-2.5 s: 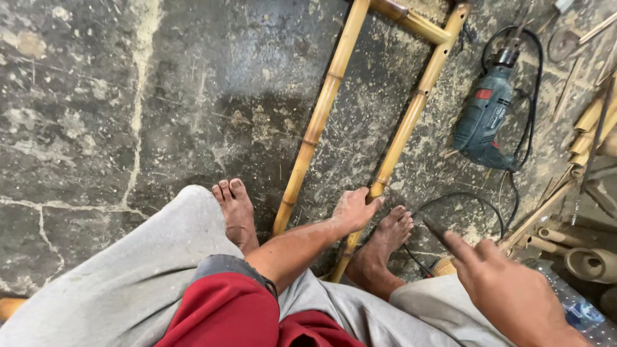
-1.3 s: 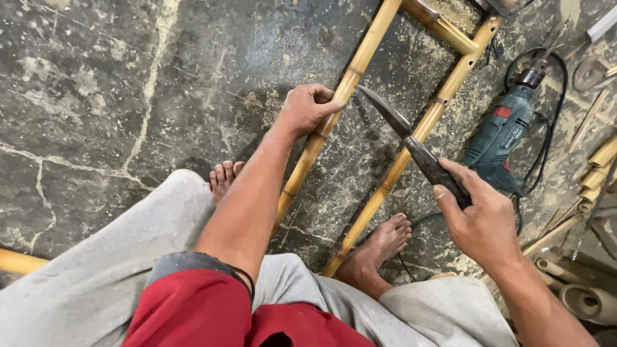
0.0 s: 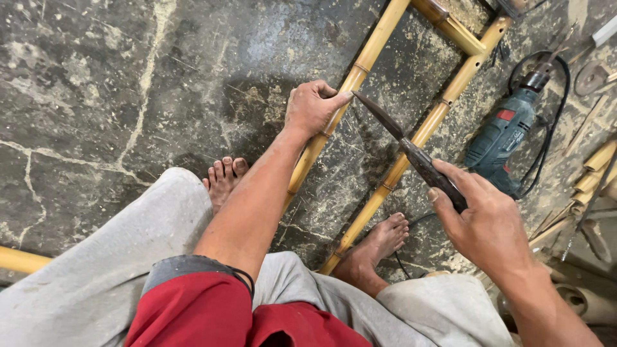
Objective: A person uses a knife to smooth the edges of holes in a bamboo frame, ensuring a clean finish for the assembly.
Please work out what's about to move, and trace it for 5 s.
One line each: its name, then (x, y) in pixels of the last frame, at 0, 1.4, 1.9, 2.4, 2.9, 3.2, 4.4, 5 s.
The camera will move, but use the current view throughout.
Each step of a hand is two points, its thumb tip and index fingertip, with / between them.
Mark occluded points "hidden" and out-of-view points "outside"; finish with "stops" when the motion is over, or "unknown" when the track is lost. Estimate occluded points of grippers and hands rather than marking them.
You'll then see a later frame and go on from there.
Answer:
dark-handled knife: (407, 146) (410, 139) (396, 159) (393, 161) (384, 155) (386, 143) (379, 189) (377, 188)
left hand: (351, 100)/(336, 110) (340, 125)/(324, 133) (340, 119)/(316, 130) (340, 119)/(317, 130) (323, 155)/(304, 150) (323, 151)/(308, 152) (326, 145)/(309, 158) (325, 145)/(309, 158)
right hand: (435, 200)/(436, 166) (443, 189)/(443, 150) (427, 204)/(426, 171) (428, 206)/(423, 173) (411, 199)/(410, 162) (426, 176)/(423, 148) (421, 230)/(414, 196) (419, 229)/(411, 196)

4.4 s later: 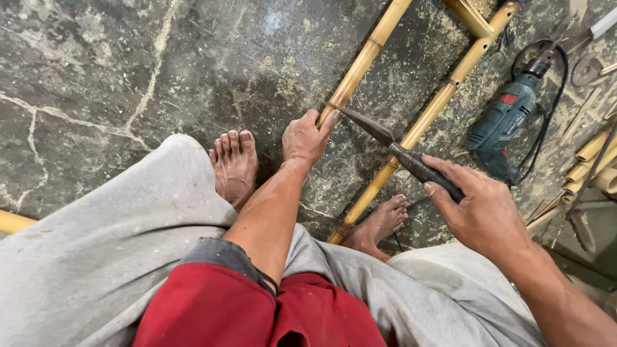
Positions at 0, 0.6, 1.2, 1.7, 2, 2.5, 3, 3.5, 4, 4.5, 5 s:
dark-handled knife: (396, 149) (395, 148) (387, 145) (387, 134) (394, 130) (512, 119) (565, 186) (543, 187) (560, 166) stops
teal corded electric drill: (505, 116) (505, 116) (505, 116) (505, 116) (505, 116) (505, 116) (505, 116) (505, 116) (505, 109) (524, 188) (552, 190)
left hand: (336, 119)/(318, 134) (336, 119)/(318, 134) (338, 121)/(320, 133) (344, 125)/(322, 135) (346, 125)/(325, 134) (333, 121)/(312, 126) (327, 119)/(305, 122) (326, 118)/(306, 118) (321, 115)/(298, 114) (538, 164)/(497, 153) (543, 133)/(548, 154)
right hand: (432, 195)/(426, 163) (430, 194)/(422, 163) (417, 191)/(411, 159) (417, 165)/(410, 141) (423, 158)/(420, 139) (516, 178)/(528, 155) (539, 206)/(523, 212) (526, 199)/(547, 202) (490, 121)/(552, 104) (553, 197)/(542, 172) (558, 252)/(611, 229)

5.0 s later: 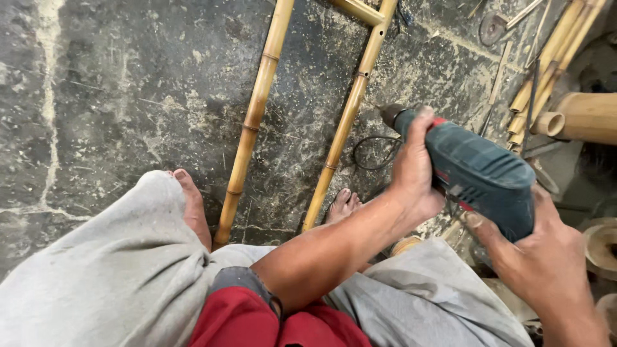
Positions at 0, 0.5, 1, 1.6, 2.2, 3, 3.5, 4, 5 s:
teal corded electric drill: (465, 162) (475, 164) (474, 161) (472, 160) (463, 143) (460, 136) (463, 131) (466, 137) (463, 142)
left hand: (431, 115)/(446, 132) (445, 120)/(451, 136) (439, 118)/(445, 132) (435, 116)/(442, 130) (413, 102)/(429, 115) (403, 94)/(422, 109) (406, 91)/(427, 109) (411, 97)/(429, 112) (419, 109)/(438, 120)
right hand: (475, 224)/(519, 189) (489, 223)/(520, 203) (483, 220)/(518, 198) (481, 218)/(516, 193) (482, 198)/(530, 155) (474, 185)/(515, 139) (477, 184)/(504, 141) (478, 188)/(514, 151) (485, 194)/(514, 158)

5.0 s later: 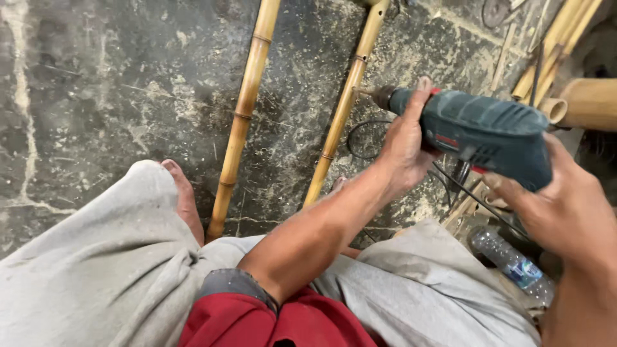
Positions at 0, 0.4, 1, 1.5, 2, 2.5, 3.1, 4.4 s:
teal corded electric drill: (470, 125) (474, 192) (457, 187) (456, 185) (455, 181) (444, 159) (437, 155) (463, 205)
left hand: (424, 89)/(444, 102) (389, 140)/(449, 152) (382, 135)/(435, 148) (378, 132)/(430, 144) (376, 128)/(427, 141) (388, 115)/(410, 133) (384, 113)/(390, 122) (384, 148)/(444, 163)
right hand: (494, 181)/(525, 142) (504, 249)/(530, 197) (486, 245)/(521, 194) (485, 237)/(518, 191) (482, 236)/(521, 187) (477, 220)/(519, 164) (468, 216)/(504, 156) (497, 264)/(514, 209)

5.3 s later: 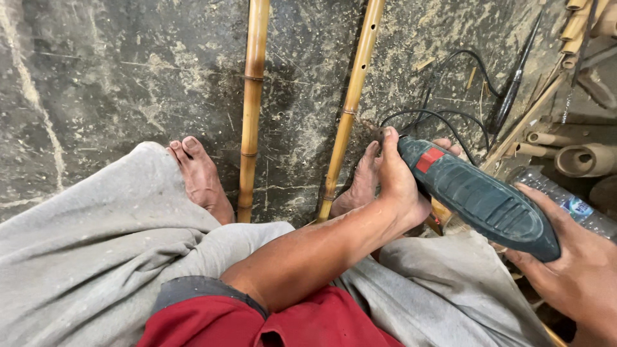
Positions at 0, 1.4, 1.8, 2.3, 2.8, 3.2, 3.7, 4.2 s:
teal corded electric drill: (466, 190) (451, 175) (466, 171) (459, 166) (525, 136) outside outside outside
left hand: (386, 134)/(441, 150) (396, 119)/(442, 141) (408, 120)/(449, 140) (405, 119)/(439, 135) (399, 76)/(499, 79) outside outside outside
right hand: (505, 244)/(525, 192) (489, 241)/(511, 170) (503, 231)/(524, 164) (500, 217)/(516, 157) (562, 200)/(582, 139) (593, 8)/outside outside outside

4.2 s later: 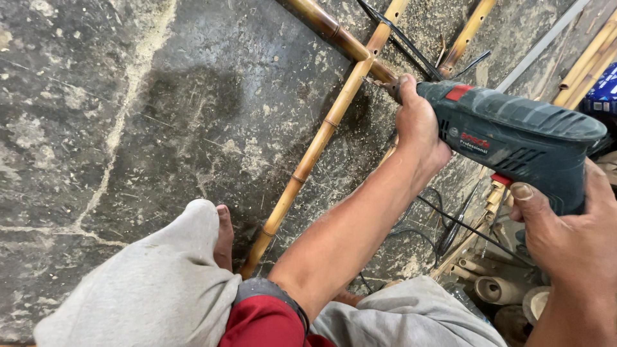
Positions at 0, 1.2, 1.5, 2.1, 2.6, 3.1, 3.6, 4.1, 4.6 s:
teal corded electric drill: (501, 125) (506, 103) (505, 102) (500, 97) (500, 95) (498, 93) (498, 96) (494, 101) (493, 108)
left hand: (405, 80)/(434, 91) (450, 65)/(462, 80) (448, 66)/(462, 79) (438, 61)/(451, 78) (437, 60)/(453, 77) (437, 60)/(457, 76) (437, 62)/(455, 75) (433, 66)/(456, 78) (435, 71)/(454, 83)
right hand: (520, 185)/(535, 179) (528, 161)/(563, 118) (528, 161)/(563, 115) (522, 156)/(555, 112) (519, 150)/(546, 122) (517, 151)/(551, 124) (514, 153)/(550, 125) (514, 157)/(549, 134) (515, 163)/(554, 117)

